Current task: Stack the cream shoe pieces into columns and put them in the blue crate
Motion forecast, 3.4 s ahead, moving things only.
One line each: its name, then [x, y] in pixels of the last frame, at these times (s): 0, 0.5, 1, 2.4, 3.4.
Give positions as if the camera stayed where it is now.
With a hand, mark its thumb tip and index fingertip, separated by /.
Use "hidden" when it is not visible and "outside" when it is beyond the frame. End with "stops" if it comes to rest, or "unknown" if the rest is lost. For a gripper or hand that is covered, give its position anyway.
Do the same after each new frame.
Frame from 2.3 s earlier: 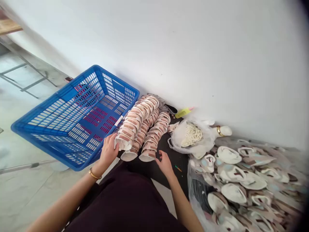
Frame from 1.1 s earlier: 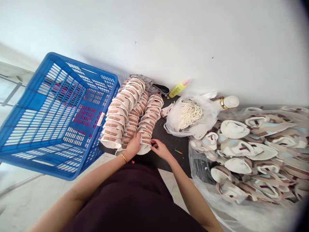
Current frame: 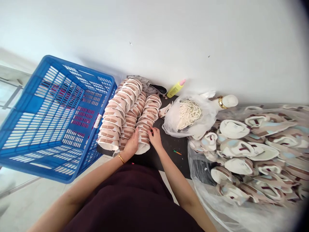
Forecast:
left hand: [135, 141]/[138, 128] [135, 140]/[138, 127] [136, 137]/[137, 127] [135, 139]/[137, 128] [135, 145]/[140, 136]
right hand: [149, 131]/[149, 128] [149, 131]/[149, 128] [150, 129]/[153, 122] [152, 102]/[159, 98] [156, 102]/[161, 97]

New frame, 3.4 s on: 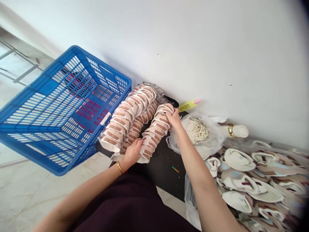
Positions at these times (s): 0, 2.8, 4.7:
column of cream and tan shoe pieces: [156, 131] [169, 157] [112, 111]
left hand: [137, 151]/[143, 143] [141, 157]/[148, 149] [109, 124]/[110, 115]
right hand: [167, 113]/[172, 109] [181, 161]/[196, 155] [107, 93]/[109, 93]

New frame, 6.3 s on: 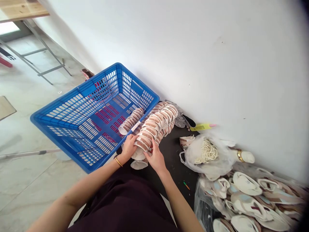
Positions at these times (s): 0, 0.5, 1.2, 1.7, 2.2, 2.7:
right hand: [146, 151]/[153, 138] [152, 138]/[154, 132] [157, 125]/[159, 120] [163, 117]/[163, 118] [167, 114]/[170, 114] [162, 110]/[175, 111]

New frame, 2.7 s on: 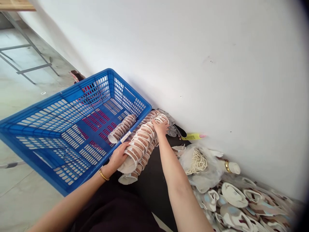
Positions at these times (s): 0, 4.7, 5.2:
column of cream and tan shoe pieces: [142, 141] [102, 145] [101, 147]
right hand: [153, 120]/[166, 121] [100, 143]/[101, 141] [100, 148]/[101, 146]

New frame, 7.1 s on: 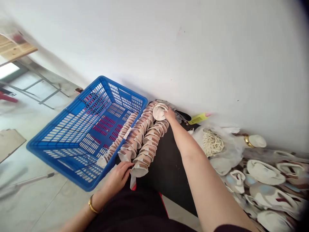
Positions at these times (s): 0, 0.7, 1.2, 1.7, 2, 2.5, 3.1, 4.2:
column of cream and tan shoe pieces: [150, 145] [150, 145] [150, 145] [150, 145] [150, 145] [153, 145] [154, 144] [156, 144]
short stack of cream shoe pieces: [160, 111] [149, 162] [134, 178] [131, 191] [140, 176] [138, 172] [141, 170] hidden
left hand: [129, 171]/[134, 166] [144, 162]/[148, 153] [126, 175]/[123, 162] [124, 189]/[133, 177] [133, 177]/[138, 168] [135, 170]/[136, 163] [134, 169]/[137, 157] [137, 167]/[139, 157]
right hand: [165, 111]/[168, 108] [154, 165]/[159, 147] [136, 185]/[145, 168] [134, 199]/[138, 188] [141, 180]/[146, 172] [141, 174]/[143, 171] [143, 172]/[147, 165] [146, 176]/[152, 163]

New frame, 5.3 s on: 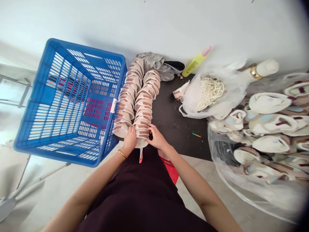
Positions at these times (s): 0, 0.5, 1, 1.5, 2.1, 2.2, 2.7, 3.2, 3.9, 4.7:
column of cream and tan shoe pieces: [145, 106] [145, 106] [144, 107] [145, 109] [145, 110] [145, 109] [146, 111] [147, 113] [137, 109] [109, 104]
left hand: [135, 135]/[135, 126] [136, 135]/[135, 126] [136, 134]/[135, 126] [136, 135]/[135, 127] [136, 135]/[136, 127] [137, 135]/[136, 127] [136, 139]/[137, 129] [136, 137]/[137, 129] [106, 128]/[104, 117] [98, 111]/[97, 105]
right hand: [146, 139]/[146, 131] [148, 124]/[148, 112] [149, 119]/[147, 115] [148, 104]/[147, 91] [141, 99]/[143, 90] [141, 98]/[142, 91] [141, 103]/[140, 105] [145, 115]/[140, 106] [117, 89]/[119, 87] [102, 93]/[103, 91]

